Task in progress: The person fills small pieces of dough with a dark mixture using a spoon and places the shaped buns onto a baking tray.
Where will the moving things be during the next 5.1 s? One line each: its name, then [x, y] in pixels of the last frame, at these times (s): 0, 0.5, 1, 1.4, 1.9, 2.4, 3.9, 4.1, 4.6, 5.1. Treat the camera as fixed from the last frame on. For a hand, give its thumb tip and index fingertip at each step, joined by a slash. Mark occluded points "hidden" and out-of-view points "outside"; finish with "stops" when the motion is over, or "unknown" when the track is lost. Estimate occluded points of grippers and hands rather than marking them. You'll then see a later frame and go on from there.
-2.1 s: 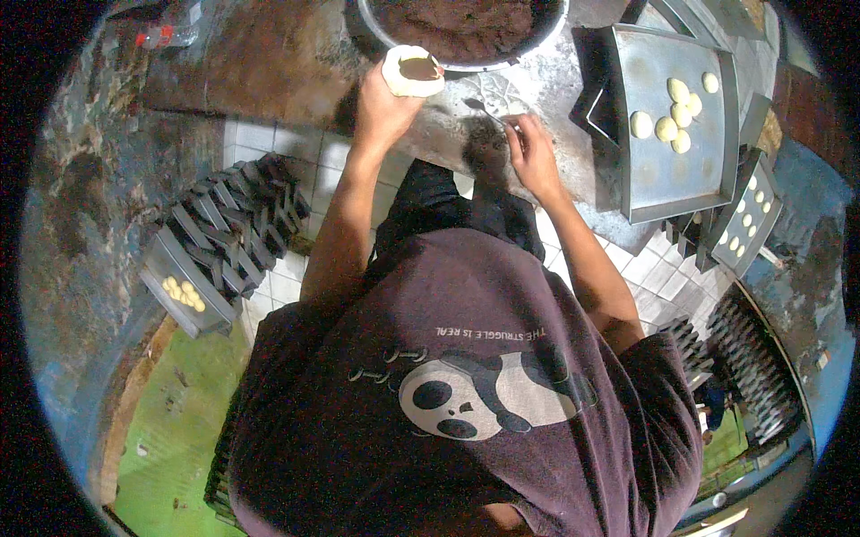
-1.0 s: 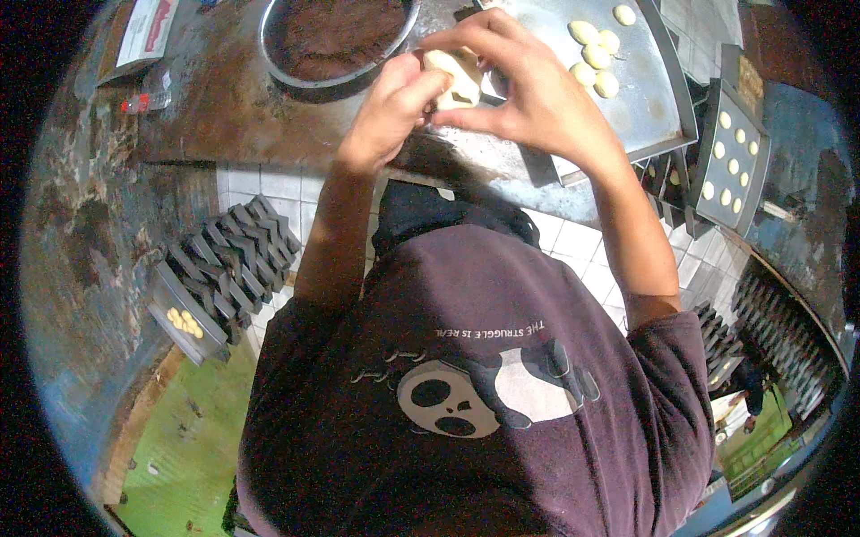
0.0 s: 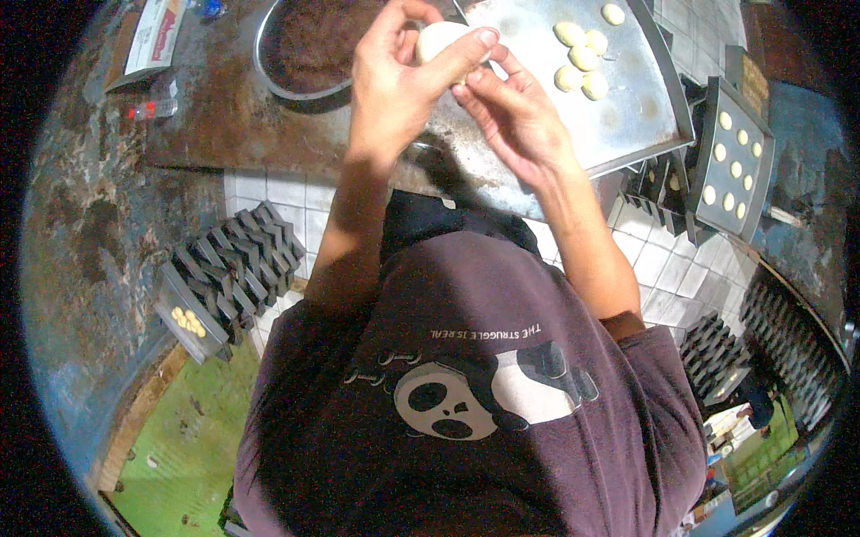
metal spoon: hidden hidden hidden hidden [419, 144] hidden [412, 148] [422, 150] [358, 73] [374, 72]
pale dough piece: [446, 47] [474, 43] [559, 108] [559, 138] stops
pale dough piece: [567, 78] [567, 78] [567, 78] [567, 78] [567, 78] [551, 96] [273, 118] [227, 130] [218, 134] [219, 137]
left hand: [475, 43]/[441, 11] [531, 56]/[497, 4] [563, 122]/[567, 76] [523, 131]/[511, 60] [419, 154]/[392, 109] [455, 90]/[451, 70] [287, 129]/[273, 111] [233, 135]/[241, 126] [236, 128]/[233, 123] [240, 129]/[234, 126]
right hand: [481, 72]/[474, 47] [486, 74]/[476, 60] [544, 128]/[559, 86] [557, 146]/[567, 129] [566, 118]/[579, 99] [555, 92]/[555, 89] [424, 154]/[426, 143] [433, 159]/[438, 144] [387, 87]/[373, 69] [389, 68]/[391, 62]

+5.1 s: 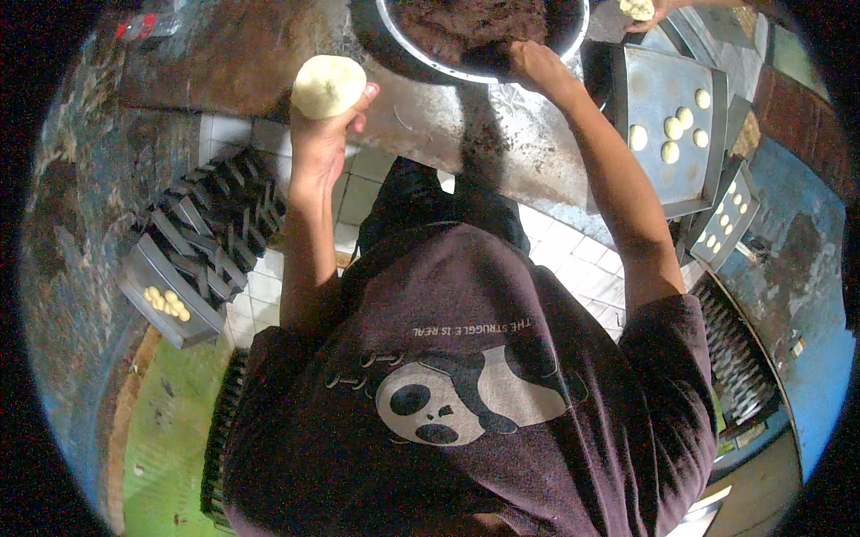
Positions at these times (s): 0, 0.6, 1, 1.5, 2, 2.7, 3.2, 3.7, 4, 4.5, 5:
metal spoon: [494, 56] [432, 68] [515, 155] [509, 165] stops
pale dough piece: [329, 86] [411, 66] [453, 77] [521, 137] [536, 129] [572, 109] [700, 186] [678, 185] [687, 199] [678, 190] [670, 181]
left hand: [373, 87]/[352, 75] [446, 85]/[427, 55] [474, 96]/[462, 72] [514, 175]/[535, 130] [522, 95]/[540, 102] [588, 112]/[568, 73] [722, 231]/[736, 196] [678, 199]/[701, 176] [675, 213]/[702, 176] [598, 169]/[609, 119] [635, 147]/[633, 125]
right hand: [512, 59]/[511, 52] [497, 105]/[462, 72] [520, 161]/[525, 154] [533, 153]/[538, 117] [539, 155]/[558, 106] [589, 125]/[584, 104] [689, 185]/[686, 166] [699, 228]/[707, 205] [686, 205]/[691, 195] [651, 162]/[672, 160] [660, 156]/[659, 146]

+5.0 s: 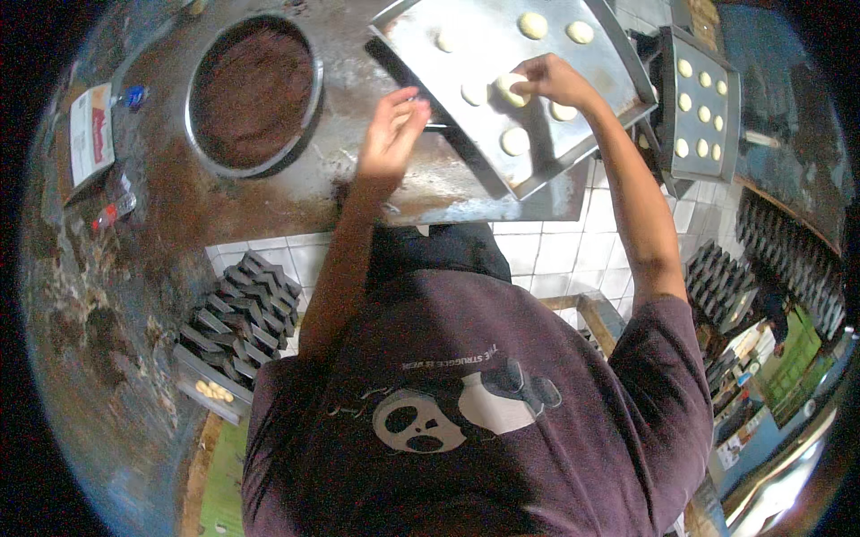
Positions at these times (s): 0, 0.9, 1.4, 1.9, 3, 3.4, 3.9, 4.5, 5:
metal spoon: [378, 197] [378, 197] [382, 187] [292, 114] [265, 173] hidden hidden hidden hidden
pale dough piece: [512, 90] [205, 206] [216, 214] [181, 230] [198, 207] [243, 208] [287, 201] [422, 169] [470, 128]
left hand: [421, 114]/[416, 92] [215, 142]/[233, 144] [245, 207]/[250, 189] [195, 221]/[198, 202] [237, 190]/[223, 179] [290, 200]/[286, 178] [347, 169]/[360, 150] [428, 135]/[431, 119] [461, 100]/[430, 70]
right hand: [516, 89]/[516, 79] [210, 156]/[227, 171] [401, 206]/[396, 190] [304, 115]/[286, 104] [287, 195]/[267, 183] [288, 219]/[276, 164] [337, 189]/[335, 120] [458, 130]/[441, 81] [473, 111]/[454, 95]

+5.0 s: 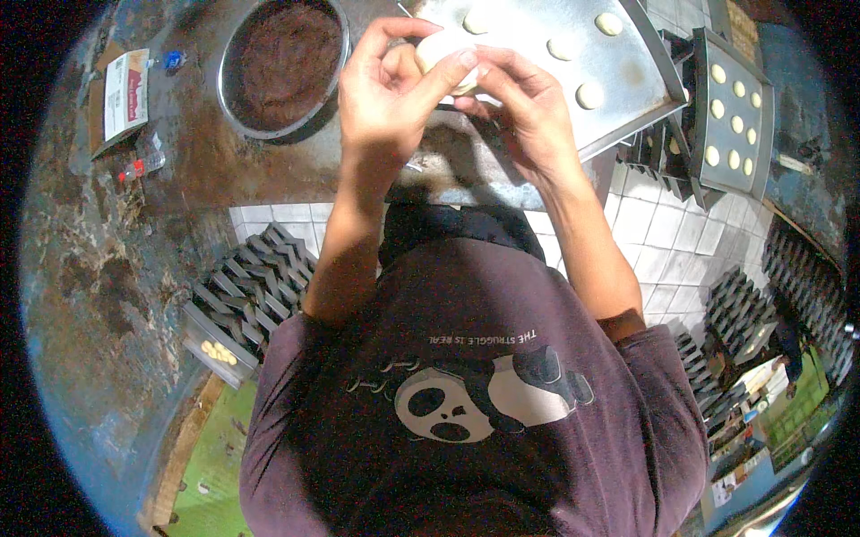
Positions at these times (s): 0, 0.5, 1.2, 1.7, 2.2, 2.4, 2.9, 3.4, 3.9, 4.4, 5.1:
metal baking tray: [558, 56] [558, 56] [558, 56] [558, 56] [558, 56] [555, 45] [598, 30] [643, 43] [583, 27] [726, 119] [726, 119]
pale dough piece: [447, 59] [515, 41] [690, 74] [648, 64] [678, 70] [692, 73] stops
pale dough piece: hidden hidden hidden hidden hidden hidden hidden hidden [550, 127] [516, 121] [274, 144]
left hand: [464, 55]/[436, 29] [556, 76]/[529, 7] [616, 98]/[637, 58] [478, 117]/[458, 55] [490, 159]/[486, 123] [550, 190]/[556, 162] [553, 126]/[545, 112] [542, 65]/[535, 51] [541, 130]/[536, 117] [517, 76]/[532, 109] [269, 117]/[285, 99]
right hand: [478, 69]/[462, 56] [519, 82]/[498, 64] [621, 101]/[629, 73] [602, 72]/[638, 61] [608, 54]/[631, 45] [681, 75]/[673, 60] [578, 139]/[582, 126] [519, 68]/[510, 57] [559, 119]/[547, 111] [513, 137]/[521, 123] [237, 121]/[247, 121]

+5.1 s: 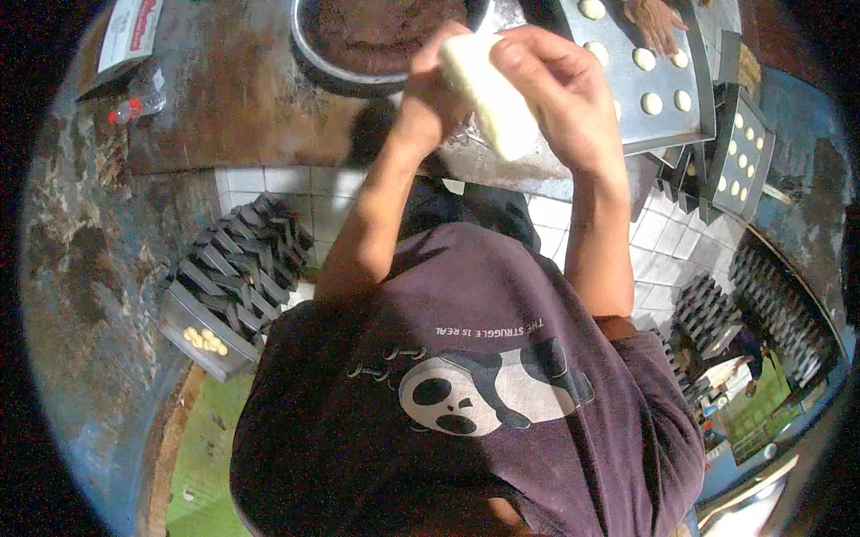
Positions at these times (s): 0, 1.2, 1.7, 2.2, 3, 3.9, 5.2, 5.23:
metal spoon: hidden [418, 57] [405, 59] [344, 83] [476, 137] stops
pale dough piece: [489, 94] [301, 128] [306, 115] [318, 94] [413, 98] [608, 77] [621, 89] [614, 82]
left hand: [478, 58]/[482, 47] [321, 133]/[309, 118] [334, 120]/[319, 103] [347, 97]/[326, 79] [432, 131]/[439, 91] [624, 62]/[616, 40] [609, 107]/[607, 57] [597, 102]/[591, 51]
right hand: [497, 47]/[476, 51] [422, 57]/[423, 52] [420, 58]/[409, 55] [389, 108]/[356, 87] [423, 110]/[431, 81] [617, 82]/[592, 57] [619, 100]/[617, 83] [609, 94]/[608, 78]

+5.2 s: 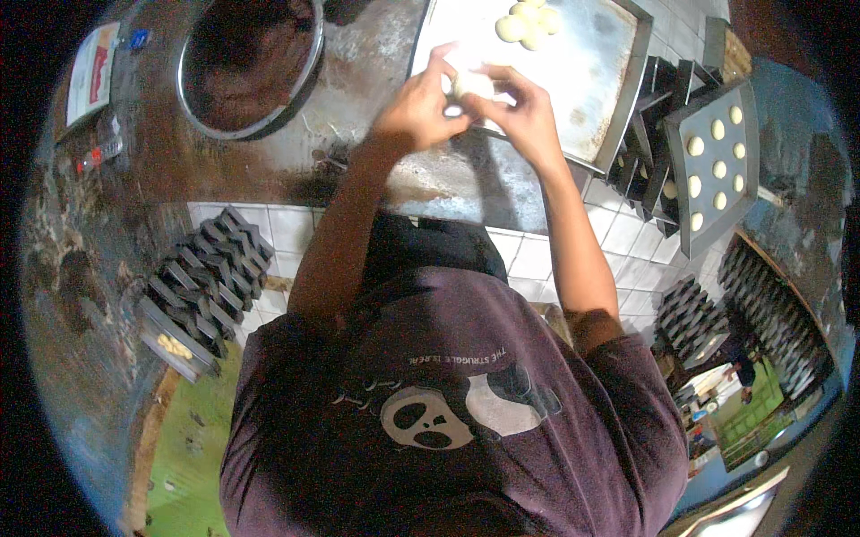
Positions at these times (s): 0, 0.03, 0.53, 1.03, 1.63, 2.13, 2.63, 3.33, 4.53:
metal spoon: [343, 166] [343, 166] [343, 166] [343, 166] [343, 166] [343, 166] [357, 167] [285, 83] hidden
pale dough piece: [472, 87] [471, 79] hidden hidden hidden hidden [438, 78] stops
pale dough piece: hidden hidden hidden [488, 80] [319, 128] [190, 172] [208, 182] [182, 185] [232, 166]
left hand: [468, 112]/[456, 50] [454, 109]/[436, 49] [329, 194]/[293, 166] [356, 168]/[328, 136] [304, 85]/[332, 105] [183, 133]/[206, 129] [229, 180]/[218, 163] [201, 184]/[194, 173] [260, 174]/[258, 153]
right hand: [470, 102]/[476, 80] [467, 95]/[474, 74] [426, 93]/[436, 50] [498, 95]/[491, 76] [317, 132]/[333, 119] [174, 133]/[195, 138] [371, 165]/[373, 152] [297, 82]/[307, 77] [302, 180]/[301, 135]

